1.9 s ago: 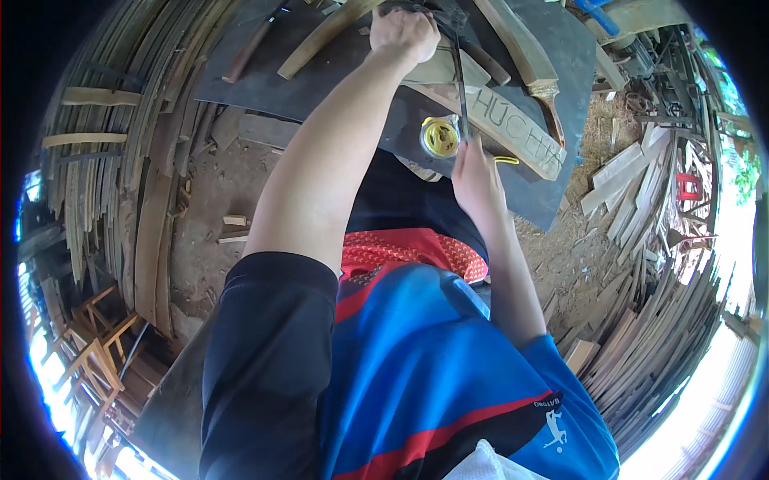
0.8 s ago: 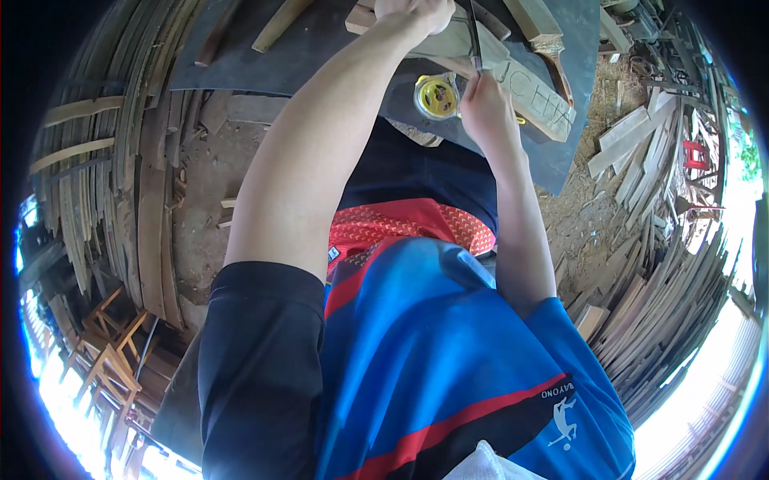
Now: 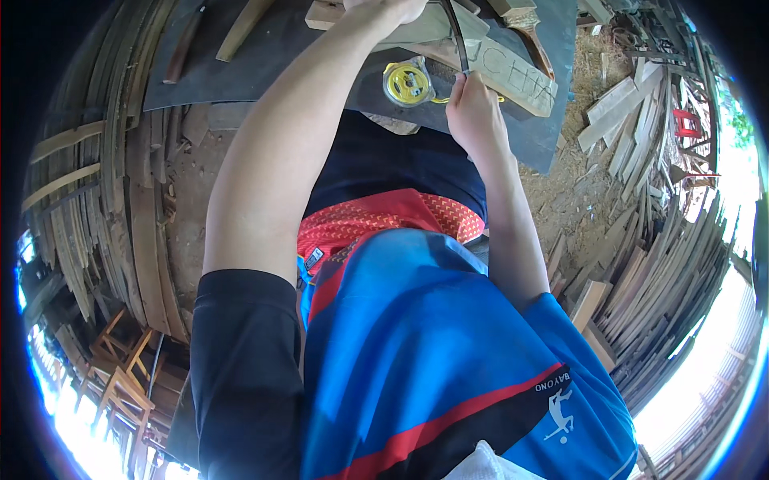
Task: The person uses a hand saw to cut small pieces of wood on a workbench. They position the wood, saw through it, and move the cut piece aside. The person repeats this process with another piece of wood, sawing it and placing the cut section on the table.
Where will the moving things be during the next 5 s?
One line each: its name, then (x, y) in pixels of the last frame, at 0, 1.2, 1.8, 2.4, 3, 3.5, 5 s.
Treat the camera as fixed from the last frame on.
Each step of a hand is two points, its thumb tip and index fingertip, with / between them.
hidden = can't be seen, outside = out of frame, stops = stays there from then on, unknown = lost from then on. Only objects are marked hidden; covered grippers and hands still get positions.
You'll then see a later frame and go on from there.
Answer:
thin metal hand saw / file: (458, 38) (461, 62) (453, 15) (443, 13) (441, 15) (441, 24) (448, 17)
small flat pointed wood piece: (435, 25) (441, 27) (430, 31) (411, 31) (417, 32) (423, 27) (427, 28)
right hand: (459, 76)/(464, 89) (457, 111)/(464, 121) (451, 67)/(455, 80) (440, 67)/(444, 79) (438, 71)/(442, 77) (438, 64)/(443, 73) (445, 65)/(448, 73)

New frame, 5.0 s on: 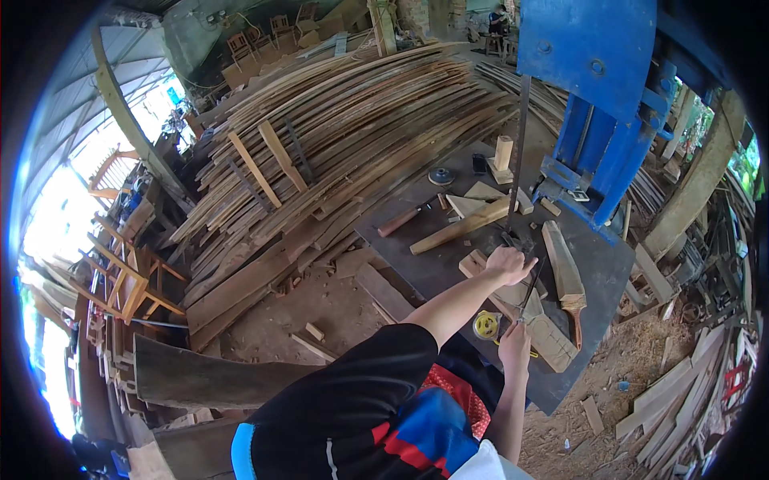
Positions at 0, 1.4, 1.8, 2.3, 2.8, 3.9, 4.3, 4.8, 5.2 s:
thin metal hand saw / file: (529, 292) (530, 287) (525, 293) (528, 289) (527, 299) (522, 313) (513, 308) (516, 303) (516, 275)
small flat pointed wood piece: (515, 296) (517, 292) (514, 289) (517, 289) (519, 294) (505, 285) (502, 271) stops
left hand: (536, 260)/(513, 269) (528, 254)/(510, 266) (519, 252)/(506, 262) (518, 251)/(505, 268) (521, 253)/(507, 264) (520, 271)/(507, 249) (499, 268)/(507, 245) (503, 275)/(508, 242) (503, 277)/(506, 242)
right hand: (514, 323)/(515, 330) (517, 320)/(517, 328) (516, 332)/(517, 337) (522, 326)/(526, 329) (516, 335)/(518, 342) (513, 350)/(514, 360) (504, 349)/(504, 359) (507, 341)/(508, 352) (507, 301)/(509, 310)

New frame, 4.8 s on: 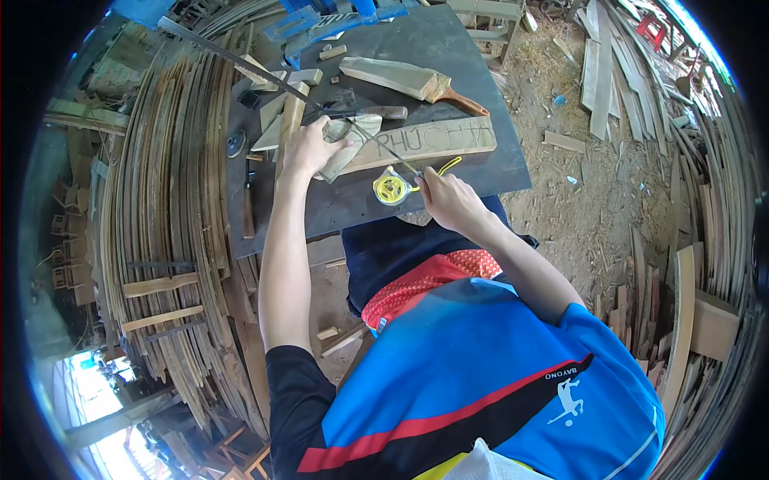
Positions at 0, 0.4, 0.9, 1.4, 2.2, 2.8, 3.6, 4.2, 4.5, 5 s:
thin metal hand saw / file: (387, 148) (361, 130) (364, 131) (362, 122) (372, 137) (373, 132) (377, 128) (387, 138) (379, 125) (385, 132)
small flat pointed wood piece: (348, 143) (350, 141) (353, 142) (355, 137) (367, 152) (371, 141) (374, 138) (380, 137) (382, 126) (377, 127)
left hand: (353, 142)/(326, 118) (354, 144)/(326, 119) (355, 139)/(331, 125) (361, 137)/(333, 117) (358, 141)/(335, 130) (344, 128)/(333, 136) (345, 122)/(340, 128) (353, 118)/(351, 123) (352, 111)/(349, 117) (345, 112)/(342, 115)
right hand: (419, 181)/(433, 186) (381, 155)/(392, 158) (389, 159)/(399, 160) (385, 150)/(394, 147) (399, 162)/(406, 163) (403, 160)/(408, 155) (399, 148)/(410, 149) (408, 158)/(425, 164) (400, 146)/(414, 147) (405, 149)/(422, 150)

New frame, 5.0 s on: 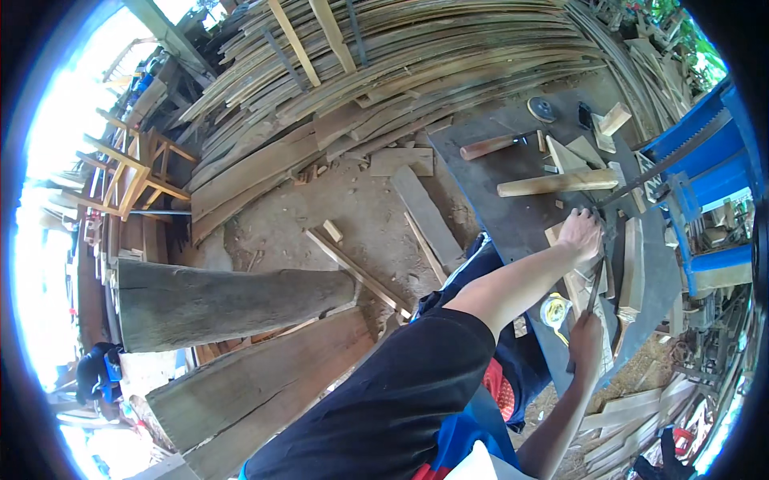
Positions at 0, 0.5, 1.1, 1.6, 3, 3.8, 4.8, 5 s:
thin metal hand saw / file: (595, 286) (590, 277) (587, 275) (597, 268) (580, 315) (599, 298) (590, 295) (591, 288)
left hand: (600, 236)/(593, 229) (593, 234)/(583, 233) (591, 219)/(580, 220) (597, 240)/(585, 239) (597, 232)/(584, 231) (594, 223)/(589, 213) (597, 229)/(592, 225) (595, 232)/(589, 229)
right hand: (586, 311)/(582, 320) (574, 307)/(571, 310) (569, 308)/(565, 312) (581, 304)/(576, 313) (566, 346)/(558, 358) (590, 332)/(588, 343) (580, 321)/(575, 331) (580, 316)/(575, 324)

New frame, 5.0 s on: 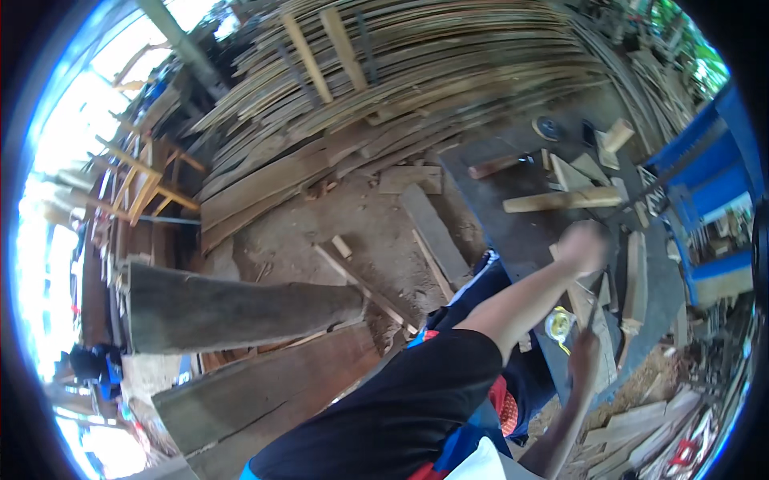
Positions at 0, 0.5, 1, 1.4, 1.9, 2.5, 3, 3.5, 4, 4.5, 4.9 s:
right hand: (584, 329)/(579, 337) (584, 313)/(579, 322) (581, 322)/(577, 333) (577, 321)/(574, 331) (574, 335)/(571, 333) (579, 321)/(575, 334) (575, 331)/(572, 343) (573, 342)/(564, 352) (578, 326)/(573, 333) (580, 334)/(572, 344) (583, 325)/(573, 339)

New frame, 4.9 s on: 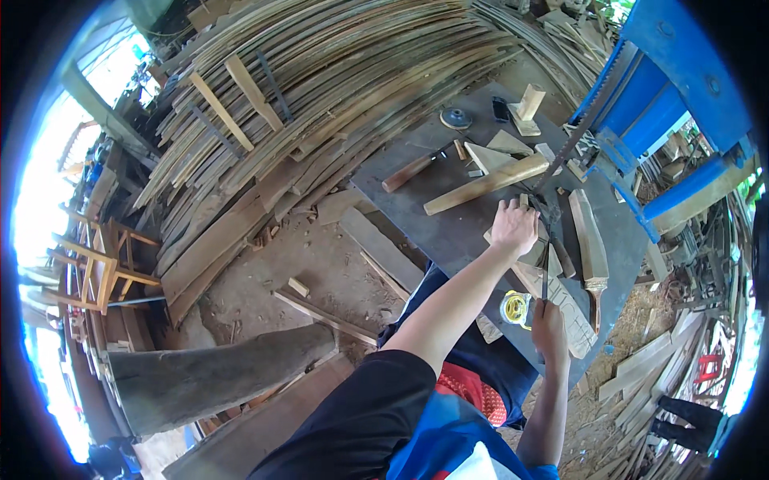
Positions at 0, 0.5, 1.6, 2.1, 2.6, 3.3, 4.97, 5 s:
thin metal hand saw / file: (546, 272) (545, 278) (551, 280) (553, 279) (553, 274) (544, 264) (549, 258) (546, 257)
right hand: (541, 299)/(536, 315) (537, 304)/(537, 322) (553, 315)/(551, 328) (548, 313)/(549, 323) (551, 304)/(551, 316) (539, 288)/(538, 300) (542, 288)/(542, 302) (542, 280)/(542, 295)

